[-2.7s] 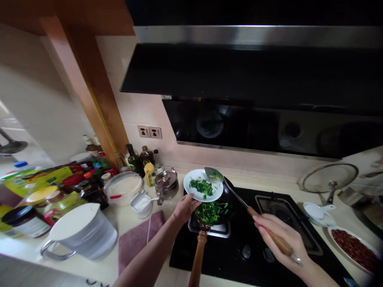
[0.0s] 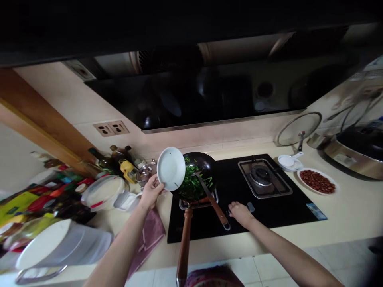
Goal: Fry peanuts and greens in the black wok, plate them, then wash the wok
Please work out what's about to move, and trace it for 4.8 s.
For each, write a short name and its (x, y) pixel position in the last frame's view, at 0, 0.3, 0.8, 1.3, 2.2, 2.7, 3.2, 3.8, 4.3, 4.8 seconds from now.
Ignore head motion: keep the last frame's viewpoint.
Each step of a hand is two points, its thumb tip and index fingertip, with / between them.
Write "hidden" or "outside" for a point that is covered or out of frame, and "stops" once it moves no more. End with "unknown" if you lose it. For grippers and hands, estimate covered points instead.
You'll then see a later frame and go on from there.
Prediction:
white shallow plate: (171, 168) (168, 170) (171, 169) (168, 164) (174, 163) (155, 199) (135, 238) stops
metal spatula with wooden handle: (211, 199) (211, 199) (214, 196) (218, 195) (216, 199) (235, 204) (222, 169) (195, 190) (200, 173) (209, 162)
chopped leafy greens: (193, 182) (193, 182) (193, 182) (193, 182) (193, 182) (193, 182) (193, 182) (185, 183) (184, 181) (188, 177)
left hand: (167, 183)/(164, 175) (164, 185)/(161, 176) (167, 183)/(166, 174) (164, 179)/(161, 169) (163, 174)/(161, 172) unknown
right hand: (231, 212)/(229, 210) (228, 199)/(231, 203) (223, 214)/(219, 206) (231, 212)/(227, 203) (229, 211)/(225, 208) (251, 218)/(245, 214) (224, 166)/(223, 168) (200, 200)/(195, 201) (198, 174)/(198, 174) (204, 155)/(206, 155)

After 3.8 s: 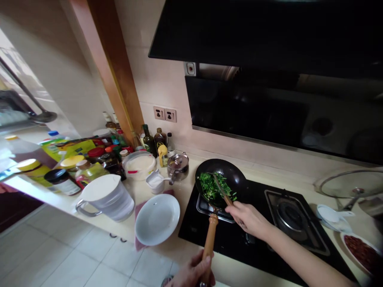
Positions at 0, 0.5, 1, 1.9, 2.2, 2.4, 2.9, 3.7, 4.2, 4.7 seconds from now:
white shallow plate: (157, 219) (157, 219) (157, 219) (157, 219) (157, 219) (157, 219) (157, 219) (157, 220) (183, 224) (271, 255)
metal spatula with wooden handle: (226, 199) (243, 186) (251, 178) (240, 191) (235, 202) (231, 185) (237, 192) (235, 194) (251, 204) (270, 199)
left hand: (208, 254)/(213, 260) (211, 263)/(213, 260) (208, 271)/(211, 263) stops
right hand: (237, 214)/(229, 211) (247, 188)/(244, 187) (252, 171)/(252, 171) (246, 202)/(237, 199) (248, 221)/(239, 219) (240, 194)/(233, 192) (248, 198)/(244, 199) (247, 220)/(240, 208) (267, 230)/(263, 216) (295, 220)/(286, 210)

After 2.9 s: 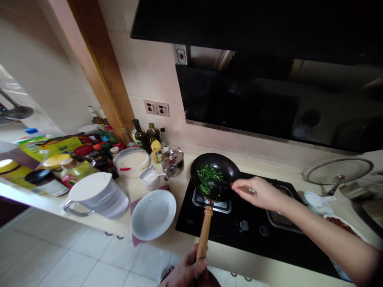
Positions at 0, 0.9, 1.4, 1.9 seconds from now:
white shallow plate: (154, 214) (152, 216) (175, 218) (260, 242)
metal spatula with wooden handle: (231, 185) (231, 187) (248, 196) (269, 191)
right hand: (242, 190)/(238, 191) (241, 212)/(234, 201) (259, 219)/(255, 206) (285, 208)/(277, 200)

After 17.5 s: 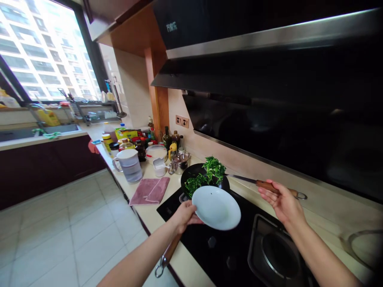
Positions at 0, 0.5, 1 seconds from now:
white shallow plate: (216, 207) (200, 183) (194, 183)
metal spatula with wooden handle: (256, 183) (235, 196) hidden
chopped leafy greens: (208, 174) (199, 182) (195, 185)
left hand: (201, 209)/(201, 208) (189, 190)/(188, 189) (185, 188)/(183, 187)
right hand: (270, 184)/(267, 181) (246, 205)/(243, 200) unknown

